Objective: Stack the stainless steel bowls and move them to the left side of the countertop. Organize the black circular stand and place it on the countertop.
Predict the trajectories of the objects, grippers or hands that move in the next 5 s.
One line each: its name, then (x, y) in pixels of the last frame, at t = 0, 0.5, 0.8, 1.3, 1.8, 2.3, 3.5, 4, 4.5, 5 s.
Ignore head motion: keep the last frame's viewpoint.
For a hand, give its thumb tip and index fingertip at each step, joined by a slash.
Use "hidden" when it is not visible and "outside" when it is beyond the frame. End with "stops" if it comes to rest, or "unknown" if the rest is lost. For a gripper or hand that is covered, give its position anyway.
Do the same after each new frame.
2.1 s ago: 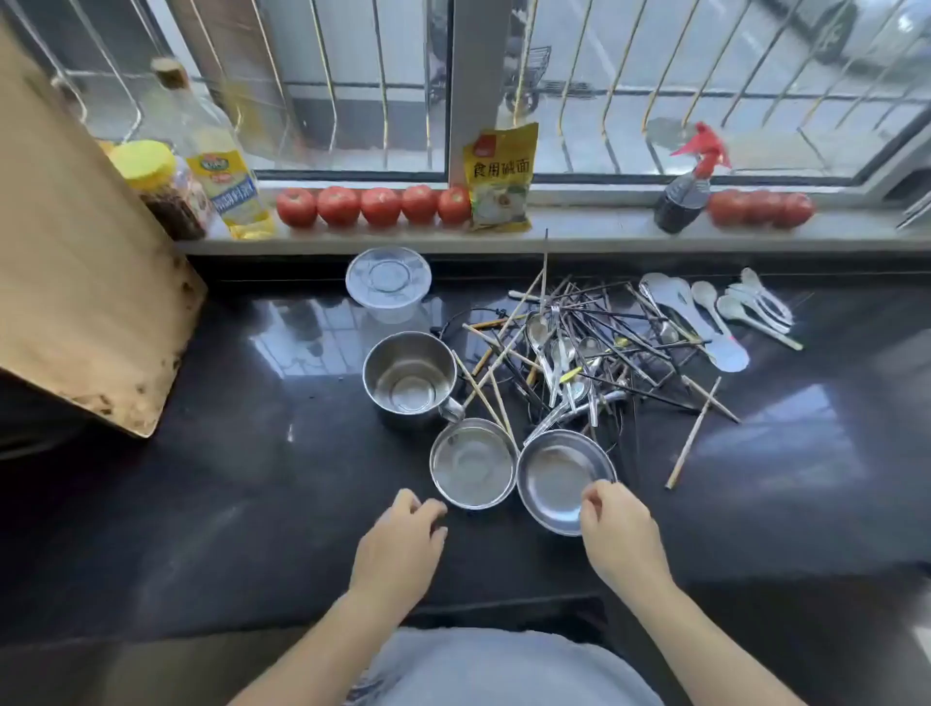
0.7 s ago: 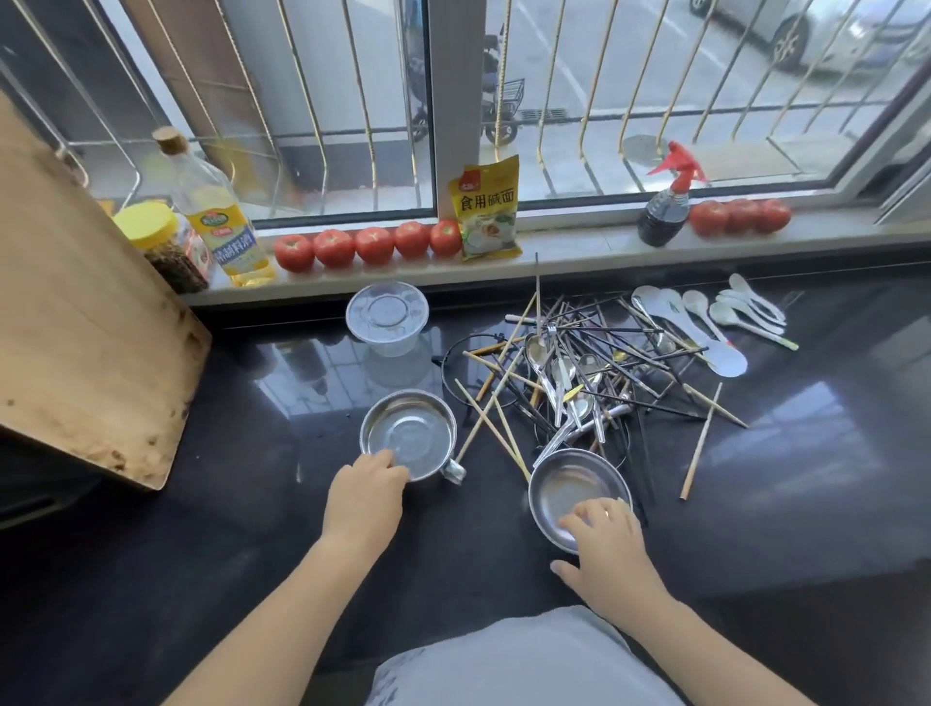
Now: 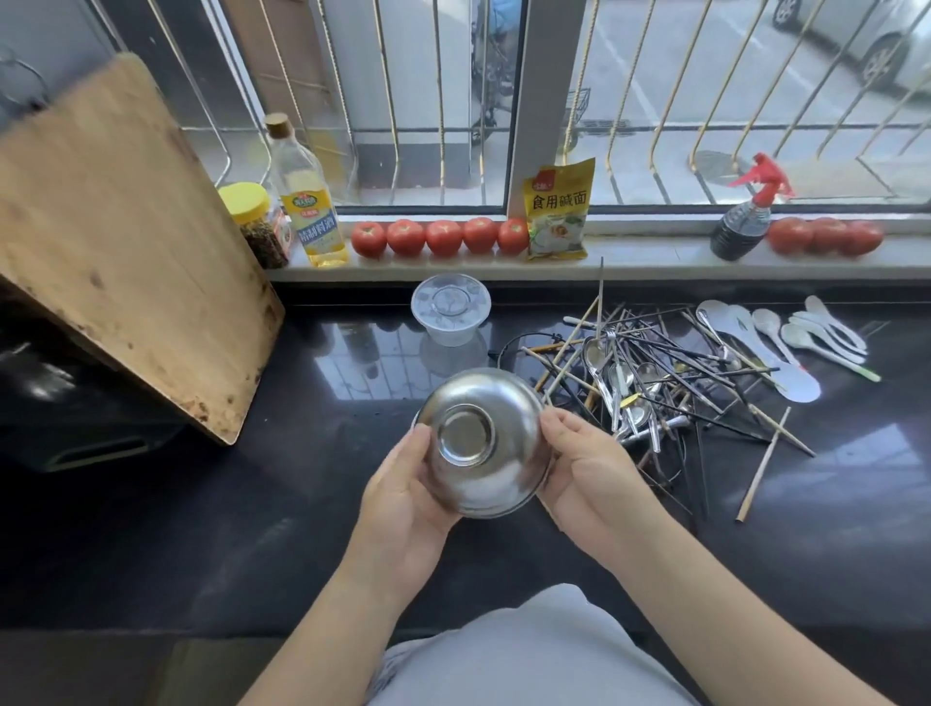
steel mug with handle: (452, 433) (432, 443) (432, 443) (432, 443) (354, 477) (284, 488) stops
stainless steel bowl: (482, 443) (461, 505) (461, 432) (447, 439) (347, 466) (262, 480) stops
black circular wire stand: (535, 370) (535, 370) (535, 370) (535, 370) (535, 370) (535, 370) (505, 324) (462, 349) (542, 228) (428, 441)
light wooden chopstick: hidden (551, 434) (551, 434) (551, 434) (551, 434) (569, 441) (590, 442) (567, 491) (554, 536) (554, 536)
left hand: (438, 430)/(457, 420) (417, 486)/(443, 473) (394, 504)/(390, 490) (392, 482)/(385, 468) (375, 488)/(356, 438) (454, 500)/(443, 470) (518, 365)/(504, 362) (457, 398)/(457, 396) (541, 292)/(536, 286) (436, 496)/(437, 495)
right hand: (538, 415)/(517, 415) (457, 509)/(454, 458) (453, 440)/(459, 410) (432, 435)/(446, 405) (520, 492)/(499, 485) (577, 515)/(563, 501) (610, 497)/(597, 497) (597, 498)/(582, 498) (627, 493)/(612, 488) (637, 504)/(630, 477)

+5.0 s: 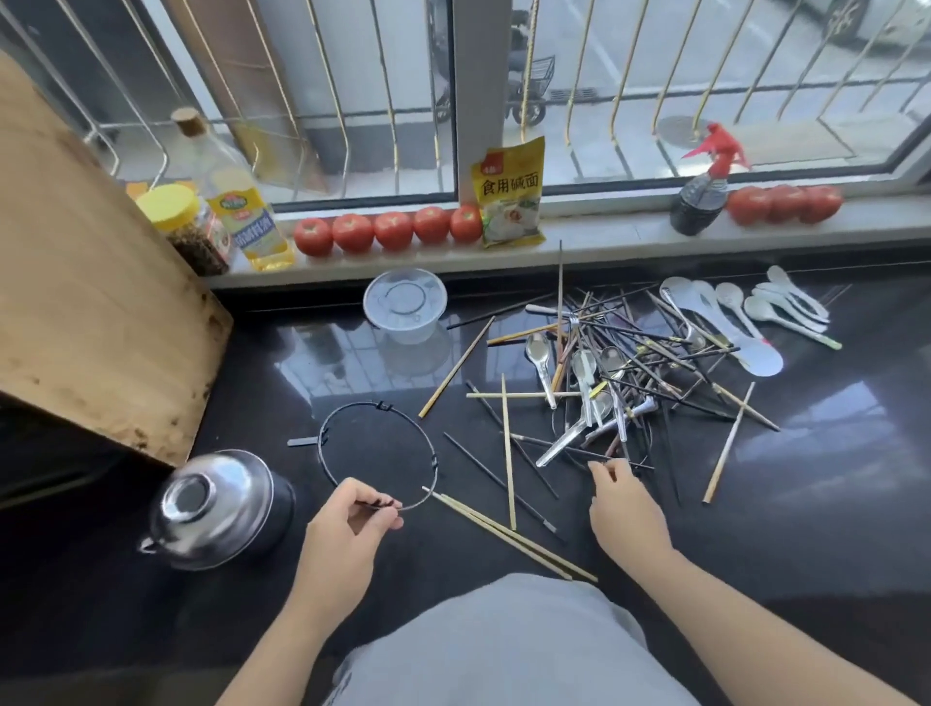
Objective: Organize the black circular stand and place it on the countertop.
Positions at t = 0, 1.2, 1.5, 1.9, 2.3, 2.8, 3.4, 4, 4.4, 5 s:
black circular wire stand: (377, 457) (393, 461) (395, 456) (398, 440) (366, 439) (365, 464) (380, 471) (392, 462) (444, 471) (492, 492)
black circular wire stand: hidden (642, 387) (624, 407) (588, 376) (552, 343) (523, 389) (395, 481) (405, 463) (450, 474) (492, 495)
left hand: (387, 515)/(385, 516) (404, 496)/(395, 500) (404, 486)/(394, 489) (407, 470)/(397, 473) (366, 475)/(358, 437) (302, 469)/(326, 470) (345, 495)/(368, 480) (335, 475)/(359, 480) (354, 466)/(373, 483) (429, 503)/(435, 488)
right hand: (603, 497)/(596, 469) (682, 400)/(664, 393) (667, 436)/(658, 427) (643, 389)/(634, 386) (606, 359)/(596, 359) (522, 408)/(512, 406) (420, 512)/(412, 512) (426, 531)/(413, 523) (494, 384)/(467, 407) (545, 458)/(529, 437)

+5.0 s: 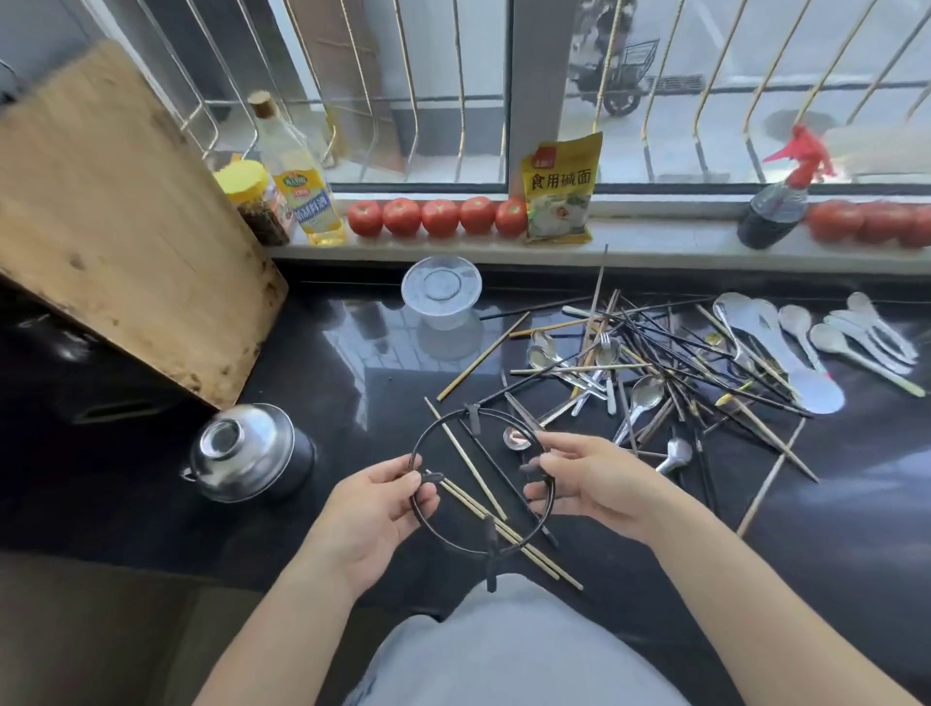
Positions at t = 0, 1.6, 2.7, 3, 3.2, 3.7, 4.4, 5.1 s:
black circular wire stand: (482, 482) (375, 459) (378, 467) (374, 421) (368, 396) (344, 335) (317, 313) (329, 327)
black circular wire stand: (483, 485) (374, 462) (378, 469) (374, 424) (368, 398) (344, 337) (317, 315) (320, 321)
left hand: (419, 481)/(428, 468) (307, 446)/(316, 438) (325, 425)/(338, 440) (323, 419)/(332, 396) (317, 391)/(322, 365) (326, 348)/(300, 325) (298, 342)/(293, 331) (200, 404)/(208, 403)
right hand: (540, 458)/(529, 436) (422, 444)/(430, 439) (434, 431)/(425, 440) (428, 413)/(430, 402) (419, 391)/(422, 379) (385, 349)/(385, 337) (353, 320)/(350, 310) (360, 407)/(357, 397)

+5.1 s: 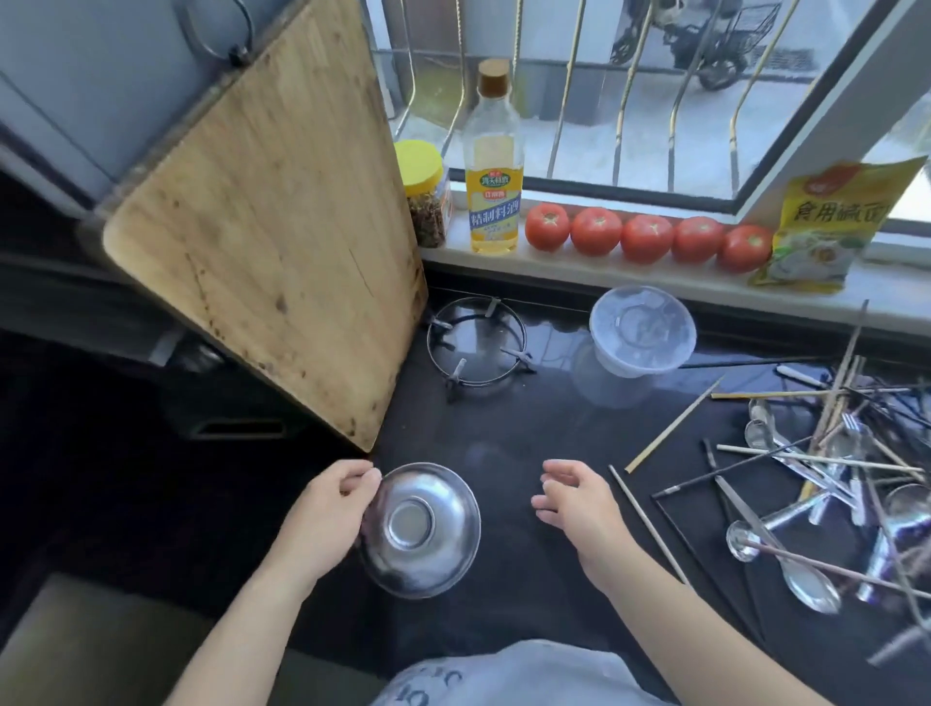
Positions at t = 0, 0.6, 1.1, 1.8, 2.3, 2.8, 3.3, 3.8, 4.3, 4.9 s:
steel mug with handle: (417, 536) (432, 531) (448, 493) (466, 333) stops
stainless steel bowl: (417, 528) (431, 518) (449, 480) (462, 298) stops
clear round lidded plastic tub: (642, 330) (642, 330) (642, 330) (642, 330) (569, 323) (556, 318) stops
light wooden chopstick: (706, 652) (706, 652) (706, 652) (706, 652) (706, 652) (706, 652) (681, 624) (767, 595) (801, 610) (922, 673)
light wooden chopstick: (729, 665) (729, 665) (729, 665) (729, 665) (729, 665) (729, 665) (700, 638) (782, 601) (831, 639) outside
left hand: (373, 471)/(377, 466) (395, 590)/(416, 615) (487, 544)/(487, 560) (467, 348)/(475, 364) (450, 415)/(435, 407) (485, 395)/(479, 389) (573, 623)/(573, 623) (738, 668)/(706, 621) (844, 637)/(764, 592) outside/(885, 508)
right hand: (553, 486)/(543, 469) (584, 561)/(571, 550) (593, 552)/(576, 544) (651, 500)/(640, 489) (606, 354)/(614, 336) (664, 464)/(657, 435) outside/(748, 690) (835, 654)/(853, 648) outside outside

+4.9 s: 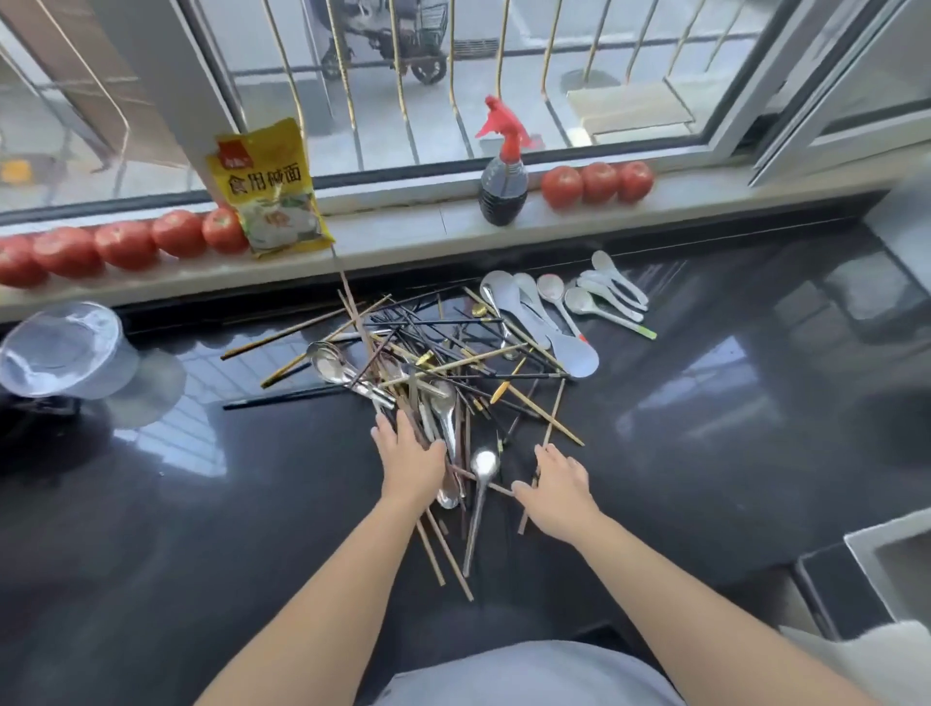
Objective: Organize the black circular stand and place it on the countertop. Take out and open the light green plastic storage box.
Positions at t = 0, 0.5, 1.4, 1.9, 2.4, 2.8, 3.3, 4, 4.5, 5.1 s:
translucent rectangular storage box: (909, 233) (909, 233) outside (845, 329) (641, 408) (400, 574) (99, 585) outside outside outside
light green box lid: hidden outside outside outside (769, 381) (450, 576) (51, 596) outside outside (237, 611)
light wooden chopstick: (422, 531) (414, 496) stops
light wooden chopstick: (445, 546) (418, 502) stops
left hand: (436, 439)/(399, 409) (507, 415)/(479, 387) (787, 286)/(786, 287) (801, 247)/(775, 254) (616, 420)/(594, 441) (325, 661)/(298, 666) outside outside outside outside
right hand: (519, 477)/(541, 443) (645, 424)/(627, 409) outside outside (798, 388)/(797, 403) (551, 529)/(584, 537) (225, 666)/outside outside outside (289, 568)/(271, 571)

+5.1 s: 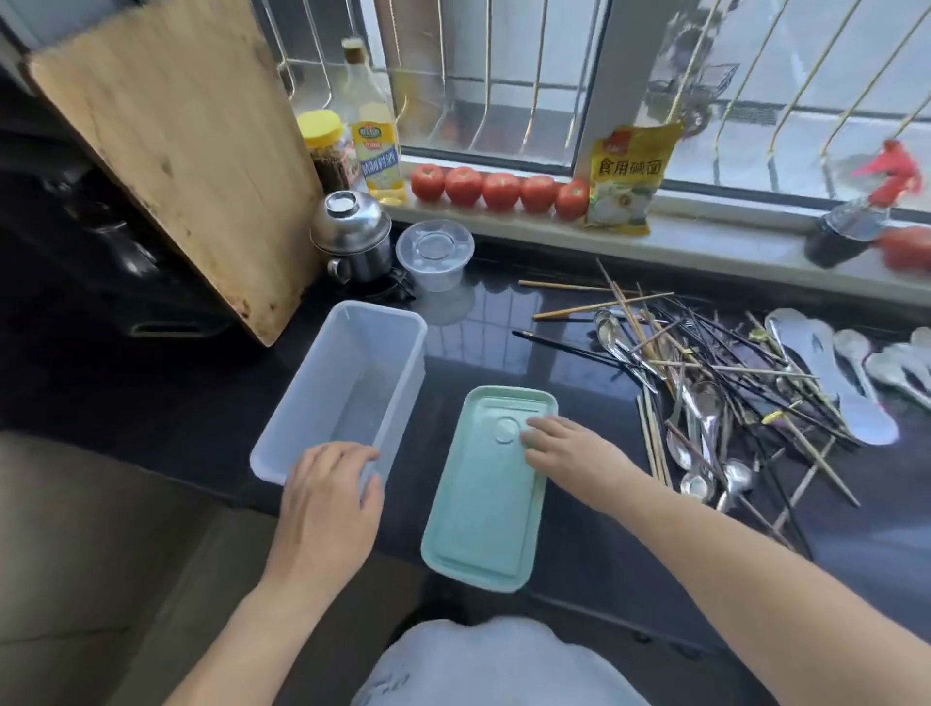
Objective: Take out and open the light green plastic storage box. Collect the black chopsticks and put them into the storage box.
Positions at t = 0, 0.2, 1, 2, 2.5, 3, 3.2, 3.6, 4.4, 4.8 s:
translucent rectangular storage box: (345, 396) (433, 407) (433, 407) (433, 407) (433, 407) (433, 407) (433, 407) hidden hidden hidden
light green box lid: (492, 485) (451, 474) (447, 452) stops
black chopstick: (575, 351) (575, 351) (565, 358) (616, 373) (610, 366) (602, 401) (596, 393) (621, 393) (630, 395) (631, 399)
black chopstick: hidden hidden hidden hidden (738, 461) (608, 430) (602, 414) (626, 414) (634, 417) (634, 421)
black chopstick: hidden (741, 577) (741, 577) (741, 577) (741, 577) (741, 577) (741, 577) (750, 569) (743, 579) (756, 590)
left hand: (370, 479)/(375, 459) (480, 510)/(475, 483) (555, 446)/(557, 440) (612, 414)/(604, 441) (607, 415)/(621, 425) (615, 427)/(635, 445) (604, 418)/(615, 437) (624, 432)/(636, 447) (629, 437)/(639, 451) (629, 442)/(638, 458)
right hand: (560, 469)/(546, 463) (558, 485)/(528, 451) (593, 381)/(584, 360) (788, 456)/(787, 452) (736, 464)/(728, 453) (624, 460)/(622, 461) (779, 544)/(785, 560) (781, 594)/(786, 619) (768, 627)/(772, 638) (789, 624)/(784, 639)

